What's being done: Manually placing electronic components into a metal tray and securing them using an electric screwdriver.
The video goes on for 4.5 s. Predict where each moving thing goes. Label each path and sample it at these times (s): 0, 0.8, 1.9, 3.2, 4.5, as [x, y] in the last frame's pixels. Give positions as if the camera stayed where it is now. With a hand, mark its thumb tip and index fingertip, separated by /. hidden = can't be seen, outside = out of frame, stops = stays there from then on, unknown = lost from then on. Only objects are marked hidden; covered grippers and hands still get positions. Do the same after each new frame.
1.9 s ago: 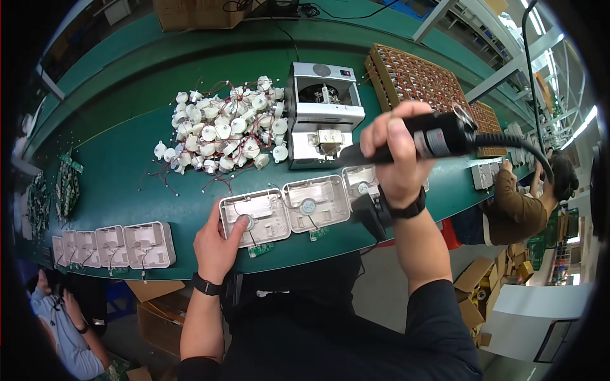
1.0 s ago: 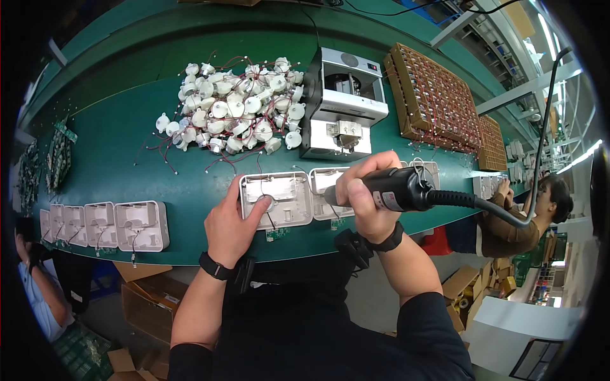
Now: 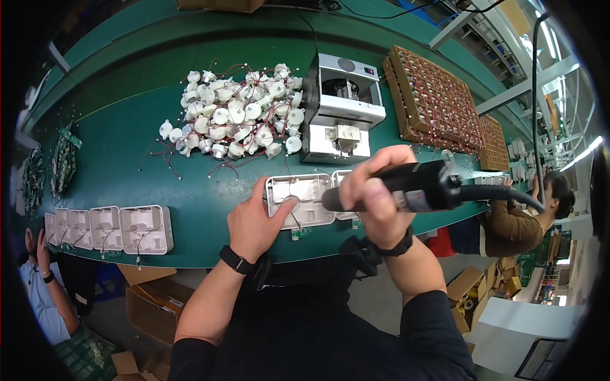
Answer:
black electric screwdriver: [398, 189] [433, 155] [333, 201] [218, 215] [389, 172]
white rectangular tray: [300, 200] [306, 202] [307, 198] [411, 195] [411, 195]
left hand: [294, 203]/[269, 183] [300, 210]/[270, 181] [307, 215]/[279, 180] [241, 262]/[238, 246] [266, 245]/[253, 216]
right hand: [368, 178]/[378, 160] [411, 139]/[418, 124] [294, 203]/[310, 180] [307, 202]/[331, 179] [377, 177]/[373, 173]

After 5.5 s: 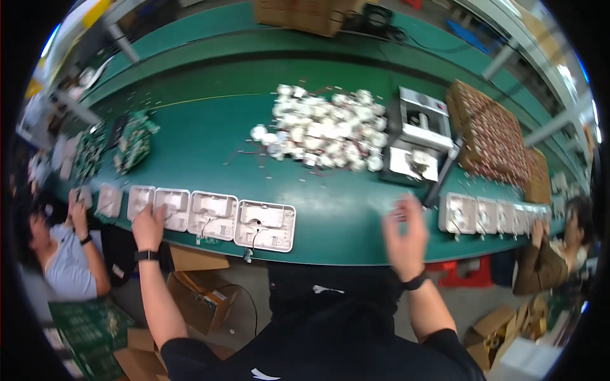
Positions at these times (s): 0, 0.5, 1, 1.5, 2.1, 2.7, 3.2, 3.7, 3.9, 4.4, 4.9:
white rectangular tray: [266, 226] [381, 225] [402, 222] stops
white rectangular tray: [213, 215] [328, 220] [352, 217] stops
white rectangular tray: [172, 209] [269, 215] [293, 214] stops
white rectangular tray: [141, 202] [217, 204] [235, 206] stops
small white motor with wires: hidden hidden hidden hidden hidden [280, 139] [297, 123] [345, 73] [366, 52] [380, 139] [383, 242]
small white motor with wires: hidden hidden hidden hidden hidden hidden hidden [248, 101] [230, 81] [297, 168] [368, 262]
small white motor with wires: hidden hidden hidden hidden hidden hidden hidden [237, 115] [227, 103] hidden hidden
small white motor with wires: hidden hidden hidden [264, 139] [263, 148] [232, 122] [230, 124] [227, 125] [218, 119] [345, 231] [352, 276]
left hand: [162, 208]/[152, 208] [249, 213]/[232, 213] [261, 206]/[246, 203] [270, 152]/[268, 132] [265, 159]/[266, 144] [251, 101]/[250, 106] [276, 154]/[269, 139] [239, 96]/[254, 98] [216, 79]/[241, 70] [354, 185]/[370, 181] [361, 229]/[383, 255]
right hand: [394, 217]/[409, 194] [401, 232]/[413, 212] [422, 221]/[435, 200] [374, 232]/[381, 205] [358, 232]/[364, 211] [275, 151]/[279, 151] [294, 121]/[292, 123] [354, 69]/[341, 65] [377, 50]/[360, 44] [378, 204]/[383, 186] [387, 257]/[396, 239]

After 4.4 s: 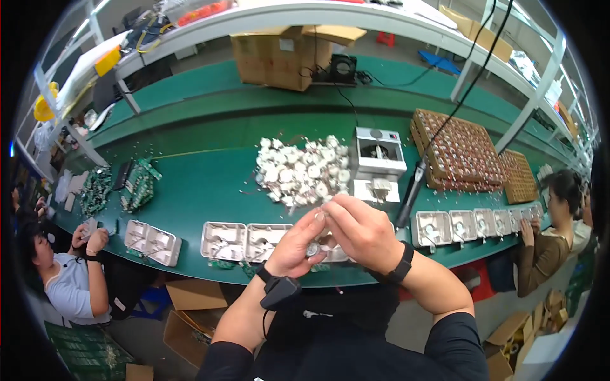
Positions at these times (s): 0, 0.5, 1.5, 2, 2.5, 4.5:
small white motor with wires: [329, 171] [342, 254] [364, 246] stops
small white motor with wires: [270, 203] [337, 277] [331, 288] [334, 284] [314, 279] [315, 245]
small white motor with wires: hidden hidden hidden [318, 284] [299, 287] [288, 276]
small white motor with wires: [313, 250] [324, 288] [314, 286] hidden hidden hidden
left hand: [314, 210]/[331, 208] [327, 248]/[350, 269] [328, 288]/[338, 279] [335, 293]/[338, 277] [317, 285]/[308, 268] [294, 284]/[287, 258]
right hand: [331, 220]/[329, 204] [351, 267]/[353, 249] [369, 255]/[368, 246] [349, 276]/[347, 263] [317, 284]/[318, 268] [295, 274]/[292, 260]

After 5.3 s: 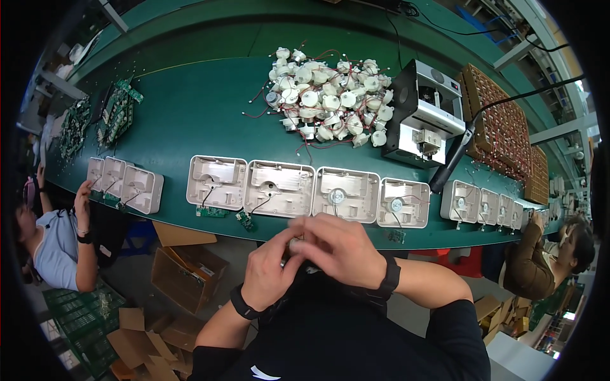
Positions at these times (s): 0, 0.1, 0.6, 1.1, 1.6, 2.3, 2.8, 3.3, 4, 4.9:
black electric screwdriver: [453, 160] [453, 160] [453, 160] [453, 160] [453, 160] [453, 160] [453, 160] [453, 160] [448, 155] [518, 173]
small white motor with wires: [295, 246] [296, 244] [259, 212] [270, 190] stops
small white motor with wires: hidden hidden hidden hidden [221, 239] [284, 263] [271, 249] [208, 190] [206, 183] [206, 183]
left hand: [301, 250]/[298, 228] [300, 250]/[297, 229] [260, 223]/[259, 205] [268, 201]/[270, 181] [204, 194]/[235, 178] [287, 258]/[296, 249] [274, 252]/[273, 233] [207, 198]/[205, 181] [192, 183]/[181, 156] [194, 179]/[192, 173]
right hand: [302, 246]/[301, 232] [304, 249]/[301, 236] [308, 256]/[300, 231] [340, 256]/[342, 235] [323, 261]/[324, 239] [304, 244]/[303, 255] [293, 284]/[289, 271] [371, 255]/[370, 236] [458, 134]/[465, 136] [506, 147]/[506, 147]

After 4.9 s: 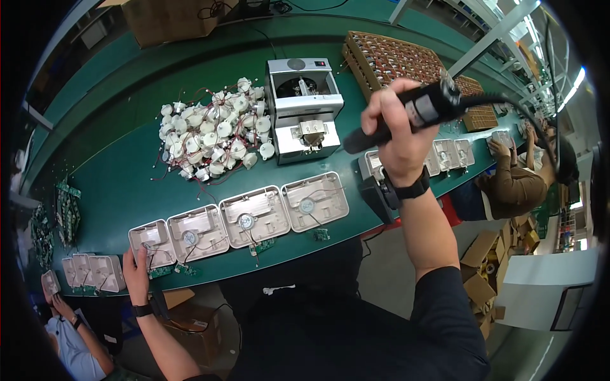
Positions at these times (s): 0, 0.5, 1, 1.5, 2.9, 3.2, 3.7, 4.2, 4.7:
black electric screwdriver: [408, 115] [391, 129] [369, 181] [367, 156] [353, 153] [349, 158] [350, 162] [394, 146] [396, 101]
white rectangular tray: [315, 201] [315, 201] [315, 201] [321, 180] [319, 178] [319, 178] [319, 178] [365, 164] [369, 157]
white rectangular tray: [254, 216] [254, 216] [254, 216] [266, 197] [264, 194] [264, 194] [264, 194] [317, 178] [343, 165]
white rectangular tray: [198, 233] [198, 233] [198, 233] [210, 221] [215, 220] [215, 220] [215, 220] [258, 204] [290, 185]
white rectangular tray: [152, 245] [152, 246] [152, 245] [161, 237] [163, 236] [163, 235] [163, 235] [200, 224] [216, 216]
small white motor with wires: [306, 205] [306, 205] [306, 205] [316, 183] hidden hidden hidden hidden hidden
small white motor with wires: [246, 221] [246, 221] [246, 221] [258, 202] [256, 199] [256, 199] [256, 199] [309, 182] [338, 168]
small white motor with wires: [190, 238] [190, 238] [190, 238] [201, 226] [206, 225] [206, 225] [206, 225] [249, 210] [279, 191]
small white motor with wires: [148, 250] [148, 250] [148, 250] [156, 242] [158, 241] [157, 241] [157, 241] [193, 229] [208, 221]
left hand: [141, 249]/[139, 244] [139, 250]/[138, 247] [139, 250]/[138, 248] [148, 245]/[146, 241] [151, 242]/[147, 236] [151, 240]/[148, 235] [151, 239]/[149, 234] [187, 229]/[179, 220] [202, 221]/[187, 210]
right hand: [377, 96]/[380, 96] [361, 116]/[362, 109] [339, 181]/[351, 165] [343, 154]/[351, 143] [326, 154]/[334, 140] [321, 157]/[331, 143] [320, 161]/[332, 150] [371, 143]/[379, 134] [364, 92]/[367, 85]

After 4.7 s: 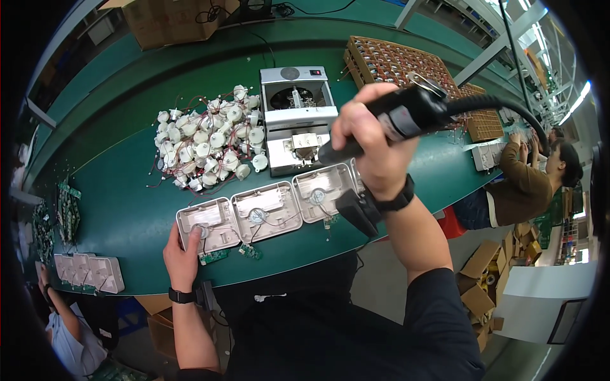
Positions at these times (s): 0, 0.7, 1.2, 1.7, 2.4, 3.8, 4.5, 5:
black electric screwdriver: [389, 123] [400, 177] [390, 178] [399, 145] [387, 179] [372, 183] [364, 175] [373, 164]
white rectangular tray: [361, 178] [368, 168] [368, 168] hidden hidden hidden hidden hidden
white rectangular tray: [267, 211] [267, 211] [267, 211] [281, 210] [301, 205] [301, 205] [301, 205] [311, 205]
white rectangular tray: [208, 227] [214, 226] [215, 224] [227, 222] [229, 221] [251, 216] [252, 216] [267, 213]
small white motor with wires: [257, 216] [257, 216] [257, 216] [272, 215] [293, 209] [293, 209] [293, 209] [304, 208]
small white motor with wires: [200, 231] [205, 231] [206, 229] [219, 227] [222, 225] [243, 220] [244, 220] [260, 216]
left hand: [196, 230]/[182, 217] [201, 230]/[190, 217] [202, 228]/[192, 214] [215, 226]/[199, 209] [218, 224]/[202, 209] [242, 220]/[220, 202] [243, 219]/[221, 201] [258, 218]/[235, 199]
right hand: [354, 111]/[359, 102] [379, 168]/[384, 155] [364, 171]/[373, 161] [368, 130]/[374, 119] [362, 171]/[370, 157] [342, 177]/[351, 161] [333, 166]/[342, 154] [339, 152]/[348, 136]

